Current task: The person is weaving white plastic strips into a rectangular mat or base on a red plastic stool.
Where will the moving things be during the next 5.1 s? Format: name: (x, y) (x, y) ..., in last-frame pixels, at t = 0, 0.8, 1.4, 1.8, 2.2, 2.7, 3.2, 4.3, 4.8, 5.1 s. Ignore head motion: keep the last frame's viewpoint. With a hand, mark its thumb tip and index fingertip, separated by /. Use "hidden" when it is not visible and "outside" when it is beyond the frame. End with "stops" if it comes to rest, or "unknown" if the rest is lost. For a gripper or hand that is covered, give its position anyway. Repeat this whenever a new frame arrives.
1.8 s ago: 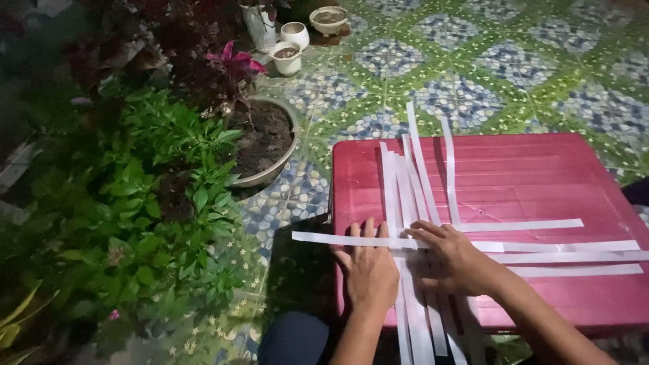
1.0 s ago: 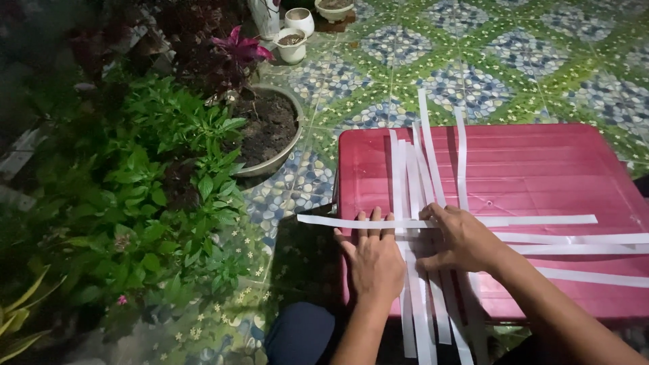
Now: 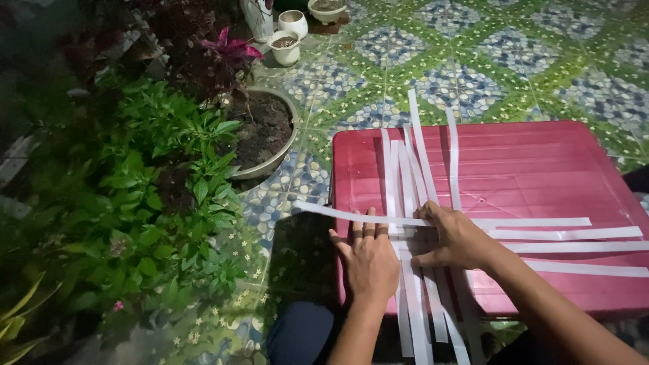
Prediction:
white plastic strip: (398, 220) (419, 222) (420, 218) (421, 221) (422, 222) (419, 226) (418, 229) (426, 235) (427, 233) (445, 240)
woven mat of white plastic strips: (424, 240) (425, 240) (424, 240) (424, 241) (425, 243) (425, 245) (426, 247) (436, 251) stops
left hand: (386, 246)/(385, 223) (383, 241)/(386, 221) (381, 244)/(386, 222) (380, 242)/(386, 222) (379, 241)/(384, 227) (379, 243)/(383, 228) (380, 242)/(383, 229) (438, 273)/(427, 230) (434, 264)/(428, 237) (433, 266)/(430, 233)
right hand: (415, 266)/(419, 224) (439, 276)/(425, 217) (442, 274)/(432, 215) (439, 273)/(431, 218) (440, 269)/(435, 219) (444, 272)/(434, 222) (444, 271)/(434, 227) (437, 278)/(428, 225) (438, 283)/(431, 222) (460, 276)/(445, 228)

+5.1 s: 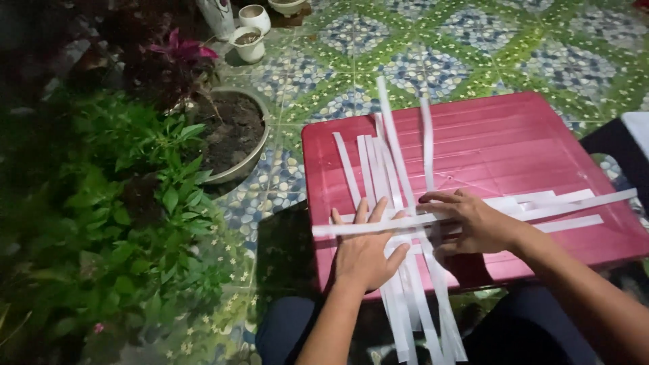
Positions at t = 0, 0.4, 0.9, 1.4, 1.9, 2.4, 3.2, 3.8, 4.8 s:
white plastic strip: (418, 220) (405, 219) (427, 209) (412, 206) (408, 209) (417, 208) (414, 218) (415, 226) (416, 226)
left hand: (408, 247)/(403, 215) (407, 246)/(402, 215) (410, 243)/(405, 214) (405, 246)/(402, 216) (407, 245)/(405, 218) (405, 240)/(396, 213) (405, 243)/(392, 214) (396, 238)/(394, 216) (388, 238)/(394, 217)
right hand: (435, 253)/(417, 209) (423, 259)/(408, 208) (444, 257)/(433, 197) (432, 257)/(413, 187) (427, 261)/(401, 186) (442, 256)/(424, 196) (436, 254)/(422, 211) stops

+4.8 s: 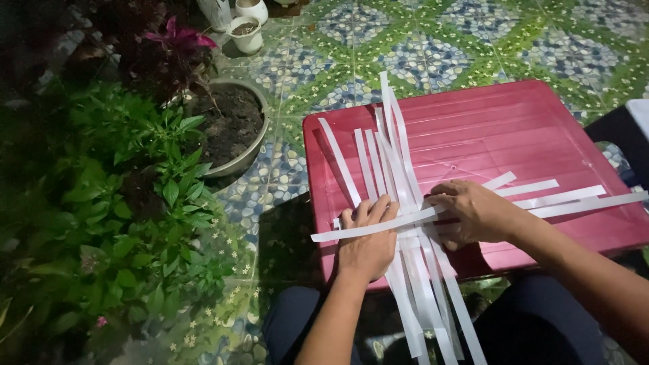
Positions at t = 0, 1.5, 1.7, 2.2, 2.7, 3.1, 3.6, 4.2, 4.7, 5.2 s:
white plastic strip: (418, 216) (414, 214) (416, 216) (413, 212) (409, 214) (411, 215) (413, 217) (464, 209) (462, 241) (433, 246)
left hand: (390, 228)/(397, 207) (386, 230)/(398, 210) (386, 229)/(399, 210) (387, 228)/(398, 211) (387, 229)/(397, 214) (390, 230)/(394, 218) (390, 230)/(397, 215) (389, 230)/(395, 214) (392, 233)/(398, 221) (388, 227)/(391, 214)
right hand: (443, 242)/(426, 205) (440, 234)/(430, 211) (440, 236)/(430, 211) (438, 236)/(415, 202) (440, 234)/(413, 204) (437, 234)/(413, 205) (439, 237)/(416, 208) (488, 238)/(484, 212) (468, 252)/(464, 225) (438, 277)/(435, 231)

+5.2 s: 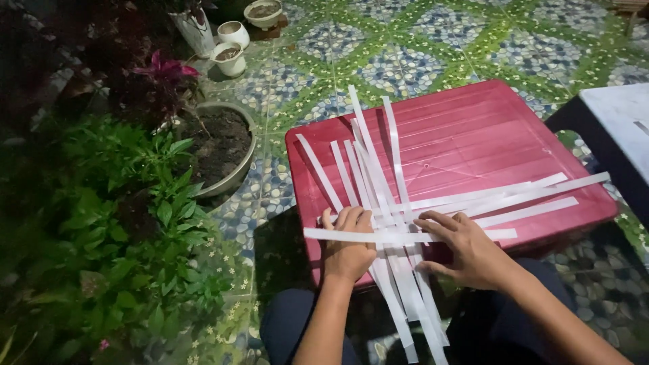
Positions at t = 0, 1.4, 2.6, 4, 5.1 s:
white plastic strip: (411, 238) (525, 254) (493, 306) (367, 217) (486, 160)
left hand: (369, 226)/(372, 214) (361, 260)/(372, 242) (368, 295)/(380, 292) (335, 224)/(327, 201) (335, 225)/(327, 199)
right hand: (418, 267)/(412, 225) (556, 282)/(540, 288) (522, 335)/(520, 346) (369, 255)/(341, 217) (477, 170)/(465, 153)

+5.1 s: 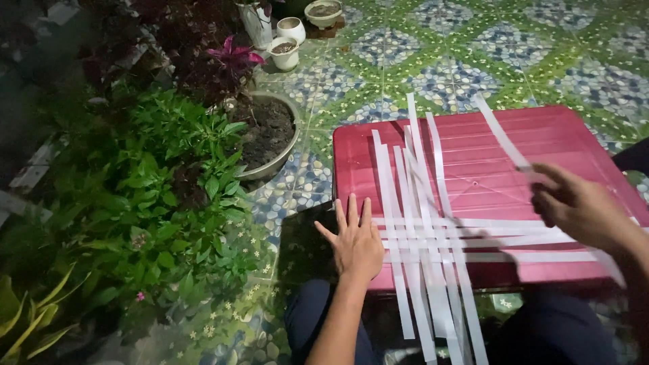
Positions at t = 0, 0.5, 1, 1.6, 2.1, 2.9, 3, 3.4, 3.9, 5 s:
white plastic strip: (546, 187) (540, 242) (548, 227) (535, 223) (483, 247) (505, 237) (503, 234) (516, 246) (547, 237) (536, 214)
left hand: (374, 226)/(369, 199) (373, 225)/(369, 200) (374, 225)/(369, 200) (376, 223)/(371, 199) (374, 225)/(369, 200) (374, 224)/(370, 200) (373, 226)/(369, 202) (374, 224)/(370, 199) (423, 219)/(424, 191) (431, 229)/(419, 203)
right hand: (534, 196)/(523, 176) (530, 240)/(506, 223) (520, 219)/(500, 210) (493, 236)/(490, 213) (460, 264)/(446, 227) (455, 268)/(449, 212) (454, 271)/(450, 218) (468, 232)/(457, 203) (490, 215)/(486, 214) (465, 204)/(451, 199)

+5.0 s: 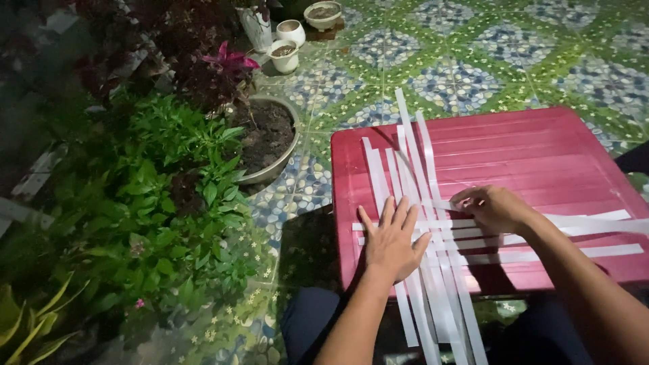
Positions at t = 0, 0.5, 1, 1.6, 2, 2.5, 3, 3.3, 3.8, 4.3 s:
white plastic strip: (535, 218) (528, 214) (522, 210) (517, 214) (512, 215) (513, 205) (504, 207) (499, 204) (503, 206) (499, 210)
left hand: (428, 235)/(416, 207) (428, 237)/(416, 208) (426, 236)/(418, 209) (425, 235)/(420, 206) (423, 233)/(403, 201) (418, 232)/(400, 201) (412, 232)/(401, 209) (400, 231)/(392, 206) (392, 229)/(381, 205) (394, 228)/(385, 203)
right hand: (463, 207)/(449, 202) (454, 206)/(443, 198) (453, 197)/(446, 193) (444, 204)/(436, 200) (446, 203)/(437, 196) (443, 206)/(434, 199) (463, 207)/(452, 203) (455, 206)/(443, 206) (426, 206)/(418, 197) (399, 207)/(398, 200)

